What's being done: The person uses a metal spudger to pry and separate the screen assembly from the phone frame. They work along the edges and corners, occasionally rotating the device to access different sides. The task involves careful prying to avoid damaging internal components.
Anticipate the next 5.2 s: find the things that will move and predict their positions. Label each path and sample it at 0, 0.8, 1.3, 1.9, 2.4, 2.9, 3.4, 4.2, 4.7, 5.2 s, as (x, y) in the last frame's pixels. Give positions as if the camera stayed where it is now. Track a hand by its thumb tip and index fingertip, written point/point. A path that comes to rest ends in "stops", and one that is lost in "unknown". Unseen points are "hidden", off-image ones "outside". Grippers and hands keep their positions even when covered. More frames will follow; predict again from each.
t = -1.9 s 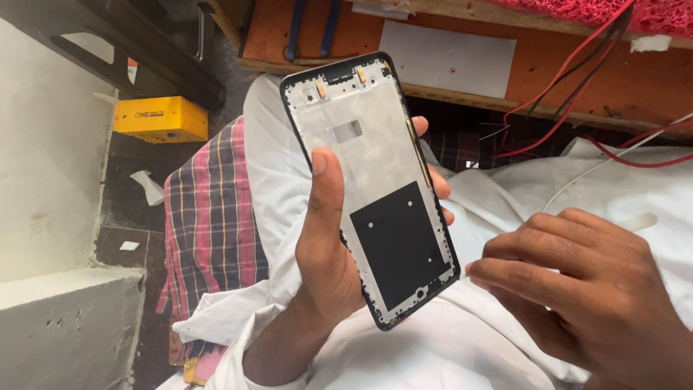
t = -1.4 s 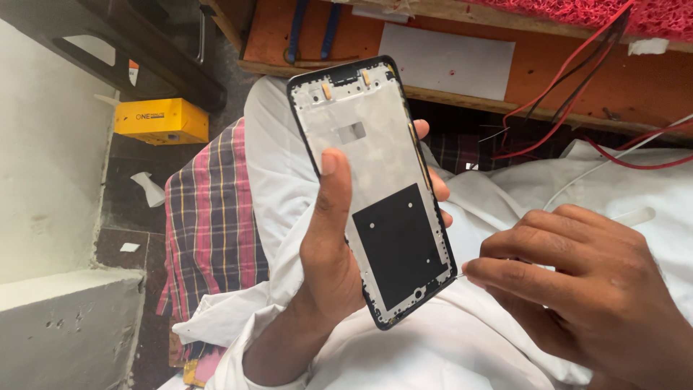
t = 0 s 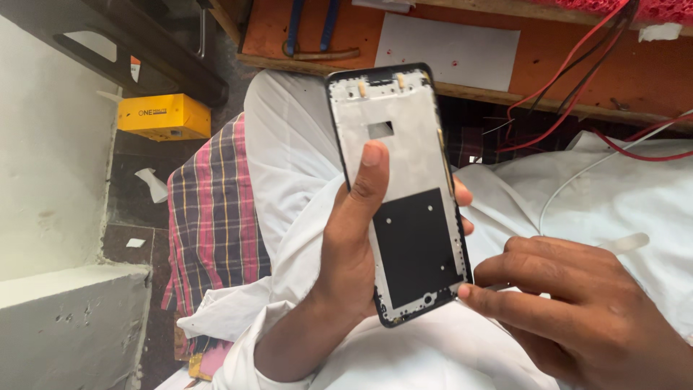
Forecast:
silver and black phone frame: (398, 195) (378, 184) (374, 183) (377, 190) (378, 191) (390, 188) (390, 185) (385, 180) (382, 179) (379, 181)
metal tweezers: (547, 271) (532, 284) (488, 286) (482, 290) (493, 280) (499, 279) (501, 279) (510, 289) (501, 285) (493, 294)
left hand: (359, 150)/(437, 159) (336, 144)/(419, 126) (339, 142)/(423, 132) (344, 149)/(425, 135) (349, 146)/(425, 148) (353, 139)/(438, 156) (352, 137)/(441, 148) (347, 134)/(438, 144) (343, 134)/(434, 148) (345, 140)/(434, 142)
right hand: (484, 312)/(462, 286) (469, 292)/(470, 273) (443, 309)/(428, 291) (442, 312)/(429, 296) (437, 309)/(425, 293) (436, 308)/(431, 295) (436, 310)/(432, 297) (457, 300)/(455, 277) (449, 314)/(441, 288) (459, 313)/(436, 291)

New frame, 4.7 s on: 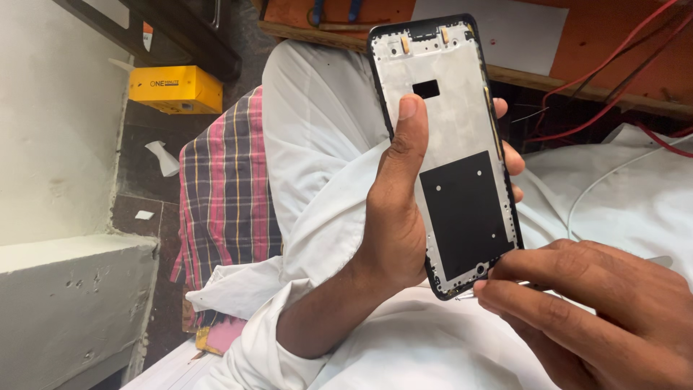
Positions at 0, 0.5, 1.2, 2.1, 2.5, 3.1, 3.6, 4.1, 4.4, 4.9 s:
silver and black phone frame: (446, 156) (440, 156) (428, 148) (420, 139) (414, 140) (401, 147) (318, 209) (335, 231) (311, 221) (311, 221)
metal tweezers: (552, 286) (538, 294) (539, 307) (535, 302) (533, 302) (538, 291) (524, 275) (508, 257) (497, 245) (358, 135)
left hand: (391, 104)/(490, 128) (391, 111)/(489, 121) (384, 110)/(472, 112) (376, 107)/(462, 101) (372, 111)/(456, 99) (365, 128)/(441, 116) (306, 166)/(344, 208) (321, 197)/(309, 196) (412, 250)/(397, 180) (372, 178)/(391, 135)
right hand: (487, 313)/(482, 285) (494, 312)/(472, 287) (485, 312)/(486, 283) (483, 301)/(485, 274) (482, 296)/(480, 277) (496, 294)/(498, 276) (506, 248)/(508, 247) (507, 243)/(511, 210) (529, 207)/(501, 165) outside

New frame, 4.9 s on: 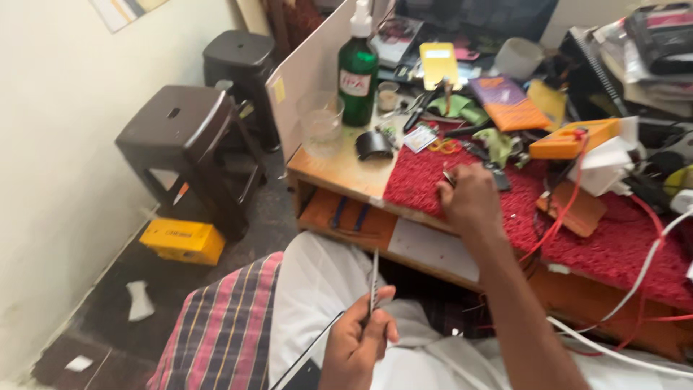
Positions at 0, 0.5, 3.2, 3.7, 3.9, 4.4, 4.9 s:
silver and black phone frame: (307, 362) (307, 362) hidden hidden hidden (363, 352) (346, 300)
metal tweezers: (375, 290) (385, 300) hidden hidden hidden (412, 290) (437, 342)
small silver rectangular block: (448, 179) (425, 221) (452, 212) stops
right hand: (441, 180)/(452, 171) (437, 220)/(435, 215) unknown

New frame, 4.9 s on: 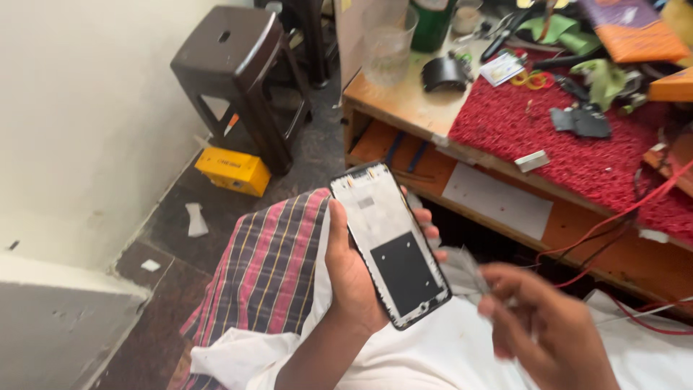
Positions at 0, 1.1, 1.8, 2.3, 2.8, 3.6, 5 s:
silver and black phone frame: (390, 245) (378, 236) (405, 256) (402, 257) (414, 263) (419, 272) (430, 270)
metal tweezers: (489, 298) (489, 333) (485, 316) (480, 310) (484, 302) (487, 301) (488, 306)
left hand: (329, 204)/(401, 194) (310, 218)/(383, 185) (346, 221)/(417, 210) (345, 234)/(415, 216) (357, 239)/(428, 220) (359, 258)/(439, 230) (374, 254)/(449, 232)

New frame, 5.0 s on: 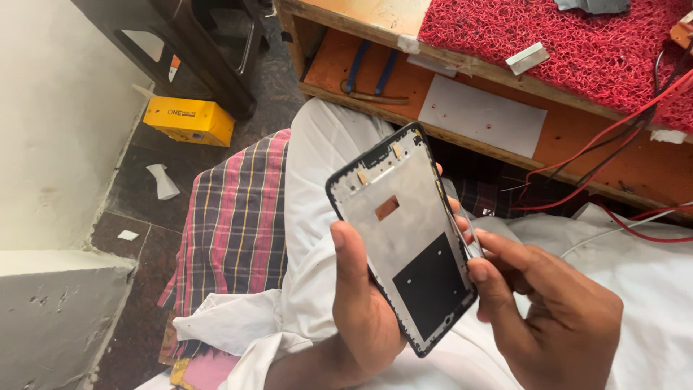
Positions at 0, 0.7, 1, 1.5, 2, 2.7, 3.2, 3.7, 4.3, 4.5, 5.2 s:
silver and black phone frame: (405, 236) (418, 244) (417, 243) (418, 243) (424, 246) (433, 251) (437, 252) (440, 251) stops
metal tweezers: (484, 260) (490, 252) (492, 247) (501, 241) (511, 232) (518, 244) (519, 248) (524, 243) stops
left hand: (323, 227)/(429, 177) (350, 240)/(428, 203) (352, 237)/(421, 201) (354, 210)/(446, 203) (362, 202)/(446, 198) (379, 196)/(460, 209) (389, 195)/(465, 213) (394, 192)/(469, 210) (400, 192)/(471, 211) (404, 190)/(475, 213) (409, 195)/(474, 220)
right hand: (478, 265)/(485, 236) (483, 250)/(486, 219) (484, 243)/(485, 217) (498, 240)/(495, 220) (503, 229)/(498, 215) (493, 242)/(496, 224) (493, 247)/(497, 233) (493, 244)/(497, 224) (498, 242)/(501, 227) (503, 240)/(502, 226) (492, 247)/(499, 231)

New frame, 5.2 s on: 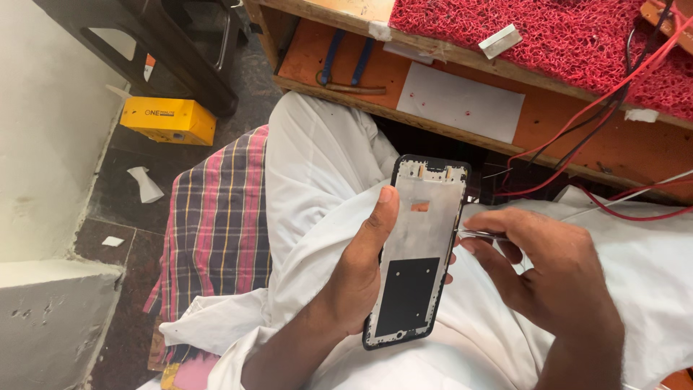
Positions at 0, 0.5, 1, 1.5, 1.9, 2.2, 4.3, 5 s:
silver and black phone frame: (416, 252) (415, 254) (415, 253) (413, 251) (411, 253) (411, 253) hidden (307, 253)
metal tweezers: (502, 238) (503, 242) (500, 250) (507, 250) (500, 252) (496, 264) hidden (459, 208)
small silver rectangular block: (500, 41) (500, 41) (500, 41) (500, 41) (500, 41) (500, 41) hidden (405, 214)
right hand: (468, 240)/(474, 223) (474, 243)/(472, 229) (472, 246)/(471, 233) (475, 249)/(474, 232) (473, 254)/(473, 240) (467, 266)/(467, 251) (485, 51)/(484, 40) (429, 215)/(444, 212)

